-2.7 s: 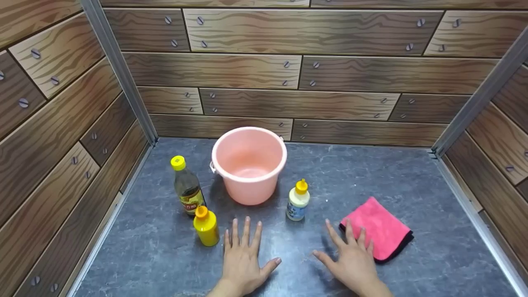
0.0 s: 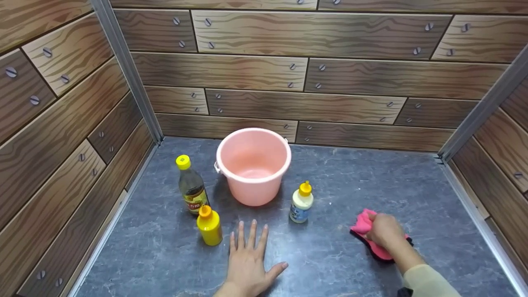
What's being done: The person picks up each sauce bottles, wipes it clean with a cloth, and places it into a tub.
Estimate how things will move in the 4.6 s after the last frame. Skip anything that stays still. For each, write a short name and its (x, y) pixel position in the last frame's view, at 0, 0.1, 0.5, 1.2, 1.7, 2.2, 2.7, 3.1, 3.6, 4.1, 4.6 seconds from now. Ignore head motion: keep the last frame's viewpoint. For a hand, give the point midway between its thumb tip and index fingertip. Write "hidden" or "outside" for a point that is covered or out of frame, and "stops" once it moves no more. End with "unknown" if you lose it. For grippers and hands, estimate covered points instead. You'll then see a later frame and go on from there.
pink cloth with black edging: hidden (366, 228) (364, 232) (354, 234) (344, 229) (341, 230) (330, 233) (319, 233) (312, 232) (307, 226) (298, 227)
small white sauce bottle with yellow cap and blue label: (301, 204) (301, 204) (301, 204) (301, 204) (303, 204) (301, 206) (295, 217) (292, 219) (290, 219) (291, 219) (284, 221)

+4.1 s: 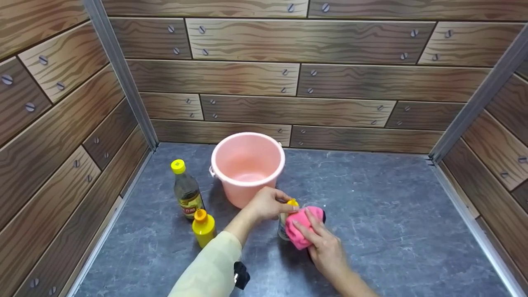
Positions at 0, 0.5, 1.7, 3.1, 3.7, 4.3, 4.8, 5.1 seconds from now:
pink cloth with black edging: (302, 228) (292, 229) (291, 234) (294, 247) (303, 246) (320, 227) (308, 232) (302, 232)
right hand: (309, 233) (298, 234) (295, 241) (296, 254) (303, 251) (325, 234) (315, 239) (308, 240)

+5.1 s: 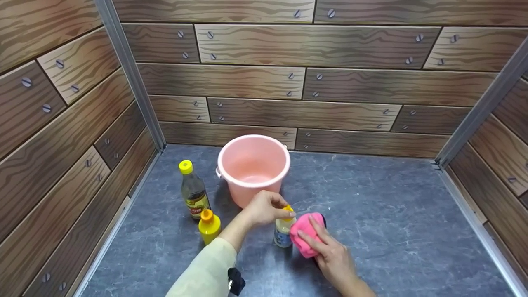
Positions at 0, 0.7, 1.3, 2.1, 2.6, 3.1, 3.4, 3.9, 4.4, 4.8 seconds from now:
pink cloth with black edging: (306, 233) (299, 231) (294, 232) (294, 236) (297, 245) (297, 245) (298, 246) (299, 247) (303, 246) (312, 242)
right hand: (313, 242) (303, 239) (298, 241) (299, 245) (300, 253) (300, 253) (300, 253) (298, 255) (303, 255) (312, 246)

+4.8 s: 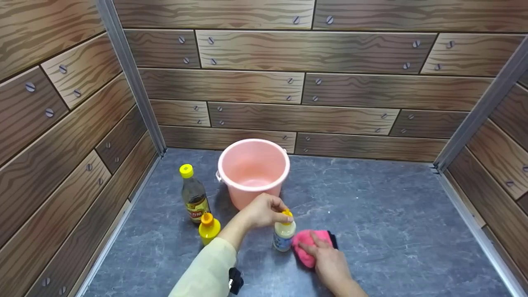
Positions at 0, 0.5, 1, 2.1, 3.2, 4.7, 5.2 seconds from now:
pink cloth with black edging: (312, 246) (321, 237) (319, 238) (309, 235) (294, 233) (290, 236) (290, 237)
right hand: (312, 250) (325, 242) (323, 244) (314, 244) (298, 241) stops

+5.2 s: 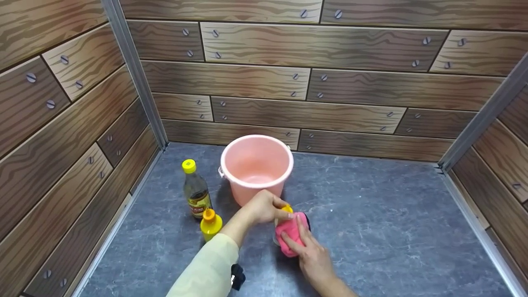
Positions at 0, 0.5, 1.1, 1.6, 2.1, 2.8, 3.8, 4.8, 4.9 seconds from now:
pink cloth with black edging: (292, 234) (292, 236) (294, 240) (293, 242) (295, 245) (296, 247) (316, 237) (321, 233) (320, 233)
right hand: (297, 242) (298, 245) (298, 248) (297, 250) (296, 252) (297, 256) (318, 244) (324, 240) (324, 240)

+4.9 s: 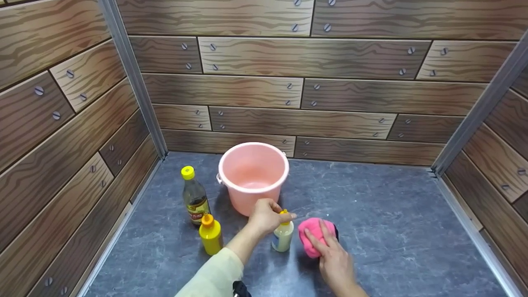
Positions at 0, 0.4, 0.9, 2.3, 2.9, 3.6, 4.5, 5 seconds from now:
pink cloth with black edging: (316, 236) (315, 237) (304, 240) (289, 233) (288, 235) (288, 238) (290, 242) (291, 245)
right hand: (320, 243) (319, 244) (311, 247) (296, 241) (296, 244) (296, 248) (297, 252) (297, 254)

